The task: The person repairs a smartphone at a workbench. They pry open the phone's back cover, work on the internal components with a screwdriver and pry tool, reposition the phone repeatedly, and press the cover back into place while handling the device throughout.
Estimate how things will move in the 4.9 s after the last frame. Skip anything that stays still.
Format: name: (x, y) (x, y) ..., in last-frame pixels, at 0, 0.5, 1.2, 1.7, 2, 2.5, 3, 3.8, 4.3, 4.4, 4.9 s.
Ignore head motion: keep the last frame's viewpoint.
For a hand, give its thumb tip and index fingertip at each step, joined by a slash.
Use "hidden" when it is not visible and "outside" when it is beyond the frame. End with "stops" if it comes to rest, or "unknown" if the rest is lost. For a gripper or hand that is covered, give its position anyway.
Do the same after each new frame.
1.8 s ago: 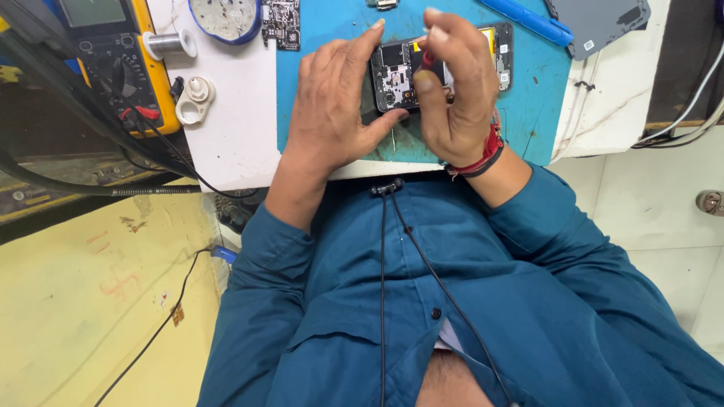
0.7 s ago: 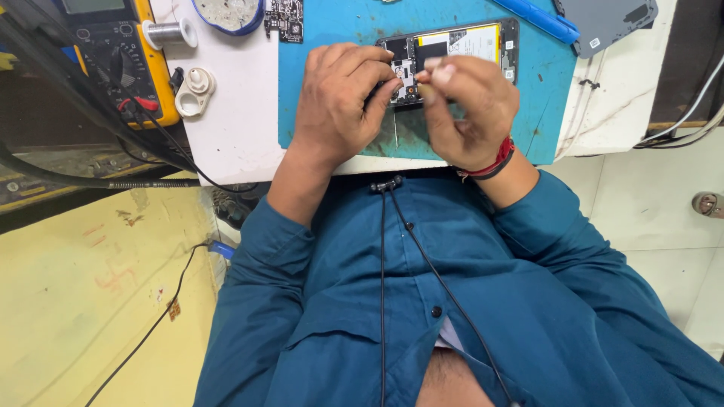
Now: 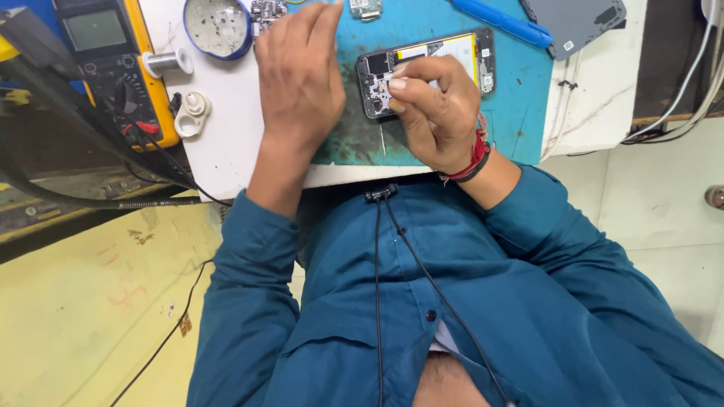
red precision screwdriver: hidden hidden (406, 90) (406, 91) (413, 78) (439, 76) (406, 89) hidden hidden hidden hidden
left hand: (329, 51)/(337, 0) (397, 121)/(357, 33) (399, 121)/(359, 37) (401, 121)/(359, 37) (400, 121)/(359, 38) (396, 117)/(391, 98) (372, 90)/(369, 81) (339, 71)/(336, 12) (379, 119)/(356, 29) (378, 122)/(355, 31) (372, 125)/(352, 33)
right hand: (398, 95)/(396, 82) (408, 89)/(403, 70) (415, 85)/(411, 64) (416, 91)/(408, 74) (417, 85)/(414, 61) (453, 75)/(477, 44) (415, 89)/(421, 60) (378, 109)/(376, 90) (383, 101)/(374, 86) (381, 99)/(367, 87) (377, 108)/(364, 95)

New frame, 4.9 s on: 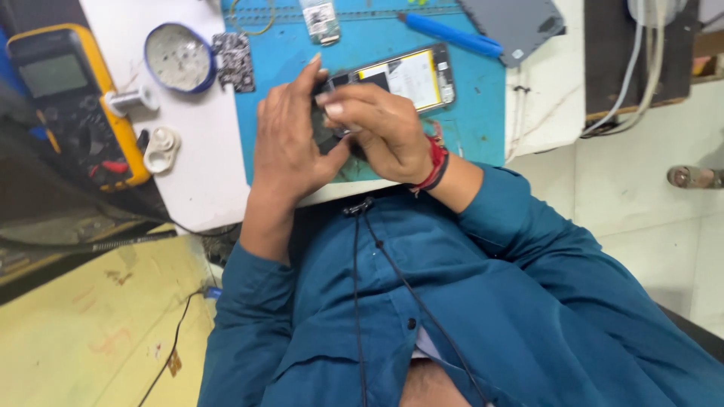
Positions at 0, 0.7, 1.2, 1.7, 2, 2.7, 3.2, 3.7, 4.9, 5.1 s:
red precision screwdriver: hidden hidden hidden hidden hidden (399, 83) (363, 104) hidden hidden hidden
left hand: (346, 142)/(316, 56) (337, 137)/(306, 58) (339, 125)/(308, 49) (354, 129)/(323, 48) (359, 131)/(327, 51) (356, 119)/(349, 110) (334, 104)/(330, 83) (332, 126)/(330, 88) (347, 132)/(344, 111) (347, 142)/(342, 108)
right hand: (347, 125)/(333, 114) (333, 119)/(311, 104) (340, 104)/(317, 87) (360, 104)/(340, 91) (366, 103)/(351, 87) (413, 83)/(433, 47) (373, 102)/(374, 78) (338, 128)/(325, 107) (326, 171)/(313, 130) (323, 171)/(312, 133)

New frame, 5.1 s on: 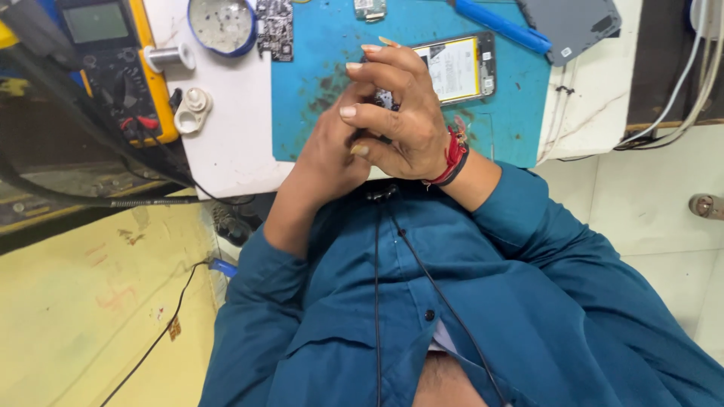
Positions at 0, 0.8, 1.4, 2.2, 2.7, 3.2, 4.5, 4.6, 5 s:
opened smartphone: (434, 70) (428, 73) (426, 72) (416, 78) (422, 76) (423, 75) (436, 73) stops
red precision screwdriver: hidden hidden hidden (417, 72) (399, 71) hidden hidden hidden hidden
left hand: (375, 127)/(375, 91) (383, 116)/(353, 42) (383, 121)/(355, 42) (371, 101)/(368, 92) (357, 95)/(362, 72) (362, 98)/(365, 72) (352, 103)/(358, 77) stops
right hand: (348, 152)/(343, 112) (374, 104)/(360, 87) (381, 101)/(365, 80) (428, 72)/(455, 36) (406, 70)/(422, 37) (383, 85)/(392, 68) (365, 81)/(355, 64) (362, 82)/(349, 66) (367, 74)/(353, 55)

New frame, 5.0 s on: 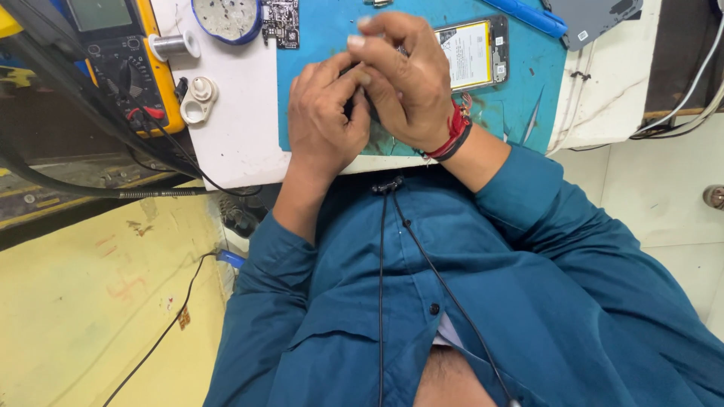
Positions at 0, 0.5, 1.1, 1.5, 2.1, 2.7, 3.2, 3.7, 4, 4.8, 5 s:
opened smartphone: (448, 57) (446, 56) (442, 54) (430, 61) (425, 60) (425, 60) (425, 60) (425, 60) (433, 59) (442, 55) (443, 55)
red precision screwdriver: hidden hidden (377, 60) (405, 45) (411, 39) (432, 24) (413, 58) hidden hidden (386, 61) (389, 67)
left hand: (358, 92)/(367, 66) (359, 94)/(365, 70) (362, 94)/(372, 61) (379, 102)/(375, 67) (376, 91)/(361, 79) (353, 85)/(337, 86) (344, 70)/(331, 44) (384, 101)/(360, 36) (400, 115)/(364, 25) (396, 114)/(364, 31) (394, 114)/(365, 30)
right hand: (374, 62)/(360, 41) (368, 71)/(356, 49) (384, 59)/(371, 39) (418, 37)/outside (438, 20)/outside (460, 4)/outside (420, 48)/(434, 10) (393, 79)/(394, 67) (391, 71)/(391, 54) (390, 66)/(377, 43) (386, 62)/(373, 38)

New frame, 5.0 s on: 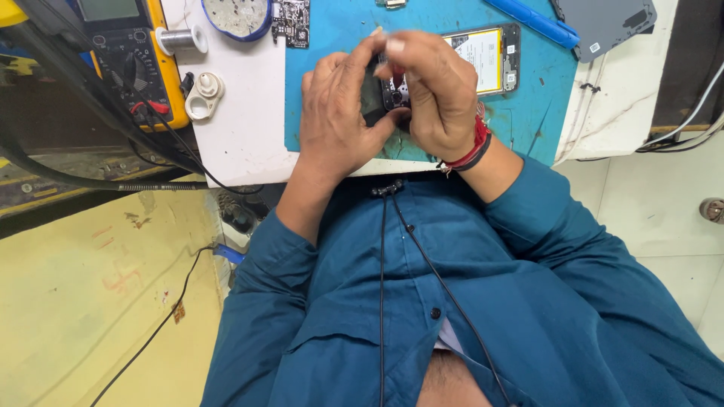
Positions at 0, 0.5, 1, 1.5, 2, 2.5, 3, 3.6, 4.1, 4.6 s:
opened smartphone: (456, 63) (454, 63) (453, 65) (454, 66) (450, 65) (447, 70) (423, 79) (413, 88) (415, 86) (416, 75)
red precision screwdriver: (398, 71) (401, 65) (403, 58) (403, 60) (439, 45) (477, 30) (498, 37) (521, 44) (508, 37) (507, 34)
left hand: (400, 117)/(375, 32) (403, 117)/(375, 32) (404, 118)/(376, 33) (403, 117)/(378, 32) (404, 117)/(379, 34) (400, 102)/(380, 47) (386, 128)/(363, 34) (374, 127)/(348, 36) (376, 125)/(352, 35) (450, 125)/(448, 92)
right hand: (395, 65)/(384, 42) (402, 67)/(389, 45) (407, 65)/(398, 39) (406, 65)/(400, 36) (416, 65)/(424, 30) (525, 13)/outside unknown

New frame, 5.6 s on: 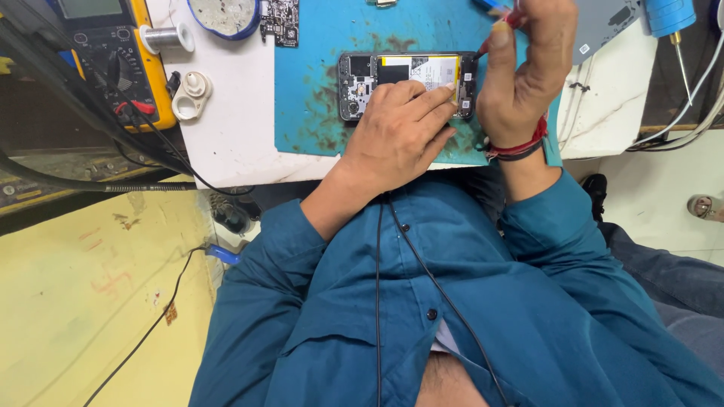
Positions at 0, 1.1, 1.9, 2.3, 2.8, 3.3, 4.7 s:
red precision screwdriver: (498, 34) (517, 38) (491, 43) (477, 45) (480, 41) (485, 30) (488, 31)
left hand: (449, 133)/(454, 105) (445, 111)/(440, 78) (442, 112)/(437, 100) (422, 87)/(416, 75) (411, 71)/(413, 41) (439, 103)/(439, 81) (439, 101)/(437, 79)
right hand: (513, 29)/outside (535, 35)/outside (474, 46)/(494, 33) (479, 32)/(493, 14) (490, 32)/(501, 5) (497, 24)/outside (504, 29)/outside

